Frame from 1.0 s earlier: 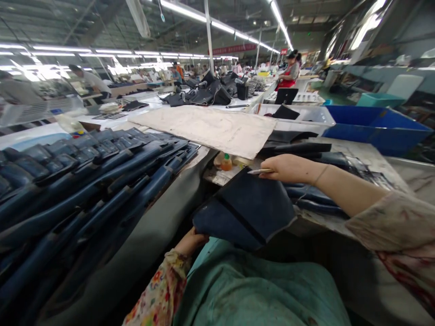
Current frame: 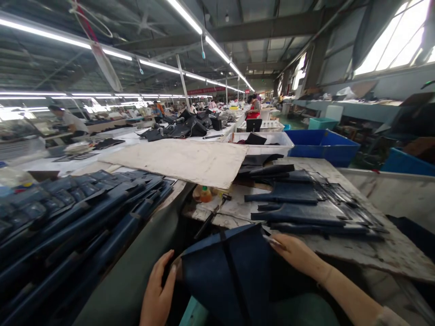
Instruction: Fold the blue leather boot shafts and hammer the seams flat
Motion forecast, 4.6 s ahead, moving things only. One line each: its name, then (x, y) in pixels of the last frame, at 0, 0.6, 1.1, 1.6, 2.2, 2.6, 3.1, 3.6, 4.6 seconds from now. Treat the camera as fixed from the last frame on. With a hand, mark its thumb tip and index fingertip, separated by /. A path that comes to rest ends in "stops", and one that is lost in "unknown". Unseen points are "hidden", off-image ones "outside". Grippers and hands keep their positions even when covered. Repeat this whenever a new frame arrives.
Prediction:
blue leather boot shaft with black seam tape: (228, 272) (212, 268) (212, 263) (213, 263) (210, 263) (211, 263) (215, 270) (215, 273) (214, 267)
small flat folding tool with pale tip: (271, 240) (260, 256) (261, 251) (262, 251) (260, 239) (245, 242) (224, 251) (226, 253) (221, 252)
left hand: (177, 267)/(173, 253) (244, 252)/(250, 238) (241, 253)/(247, 241) (250, 247)/(253, 240) (252, 250)/(253, 239) (235, 254)/(237, 243) (213, 268)/(216, 251) (211, 284)/(213, 263) (213, 262)/(217, 254)
right hand: (271, 243)/(269, 249) (264, 259)/(259, 255) (263, 255)/(259, 250) (263, 255)/(257, 249) (264, 243)/(259, 232) (250, 250)/(242, 241) (228, 260)/(221, 249) (228, 258)/(222, 253) (226, 255)/(219, 254)

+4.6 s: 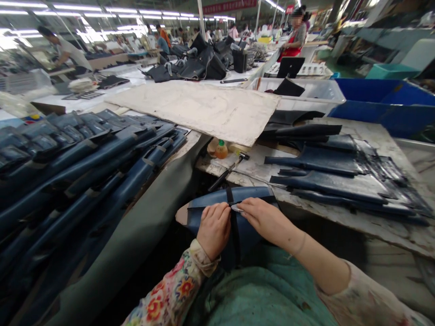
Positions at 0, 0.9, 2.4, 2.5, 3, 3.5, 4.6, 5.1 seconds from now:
blue leather boot shaft with black seam tape: (230, 220) (232, 221) (231, 217) (230, 217) (242, 218) (237, 217) (233, 222) (232, 220)
small hammer with black handle: (228, 171) (228, 171) (228, 171) (228, 171) (224, 174) (229, 165) (201, 209) (211, 220)
small flat folding tool with pale tip: (239, 208) (249, 207) (203, 209) (211, 210) (244, 213) (242, 219) (249, 231) (248, 232)
left hand: (229, 216)/(234, 210) (230, 219)/(233, 210) (188, 221)/(191, 211) (188, 220)/(191, 211) (212, 180)/(211, 182) (229, 170)/(226, 168) (189, 242)/(193, 244) (194, 253)/(196, 254)
right hand: (244, 213)/(236, 210) (257, 215)/(246, 205) (209, 218)/(200, 210) (218, 217)/(207, 209) (258, 225)/(241, 213) (249, 227)/(241, 211) (261, 236)/(249, 224) (259, 236)/(248, 224)

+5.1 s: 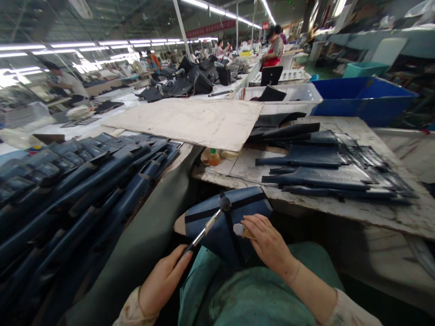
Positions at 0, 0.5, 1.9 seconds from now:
small hammer with black handle: (209, 225) hidden (198, 229)

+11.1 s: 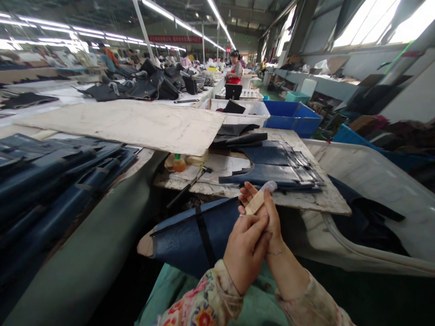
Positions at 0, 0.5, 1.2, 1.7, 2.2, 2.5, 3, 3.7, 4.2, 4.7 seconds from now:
small flat folding tool with pale tip: (260, 197) (267, 200) (276, 202) (280, 203) (284, 207) (282, 209) (293, 215) (292, 259) (291, 251) (290, 249)
left hand: (269, 235)/(272, 216) (269, 236)/(275, 230) (273, 236)/(275, 233) (270, 239)/(268, 224) (273, 235)/(275, 236) (268, 234)/(270, 238) (282, 247)/(283, 252) (286, 230)/(281, 236) (269, 200)/(270, 205) (273, 197)/(269, 205)
right hand: (267, 187)/(248, 185) (271, 190)/(255, 184) (275, 194)/(261, 188) (278, 193)/(264, 188) (277, 198)/(267, 192) (273, 200)/(266, 194) (285, 205)/(279, 201) (286, 248)/(282, 249) (286, 246)/(279, 247) (284, 244)/(277, 245)

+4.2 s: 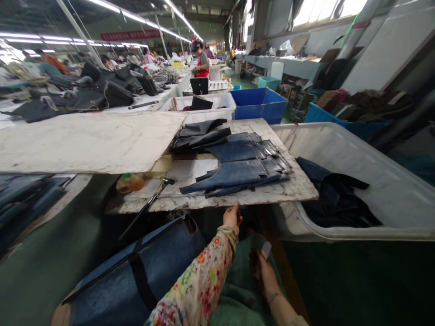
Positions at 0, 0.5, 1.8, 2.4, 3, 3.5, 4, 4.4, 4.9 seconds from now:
blue leather boot shaft with black seam tape: (133, 279) (133, 279) (133, 279) (143, 289) (144, 286) (141, 284) (133, 282) (134, 282) (137, 284)
small flat folding tool with pale tip: (264, 254) (263, 252) (252, 250) (194, 239) (199, 258) (197, 259) (192, 232) (180, 235) (168, 244)
left hand: (237, 202)/(238, 209) (239, 199)/(237, 208) (249, 268)/(250, 277) (151, 262)/(157, 246) (149, 263)/(155, 251) (168, 254)/(172, 241) (182, 245)/(187, 233) (170, 254)/(179, 238) (154, 263)/(162, 247)
right hand: (257, 250)/(252, 250) (255, 248)/(251, 249) (245, 250)/(242, 255) (188, 243)/(187, 238) (199, 263)/(191, 253) (197, 264)/(190, 254) (194, 244)/(189, 224) (185, 246)/(177, 235) (174, 257)/(166, 246)

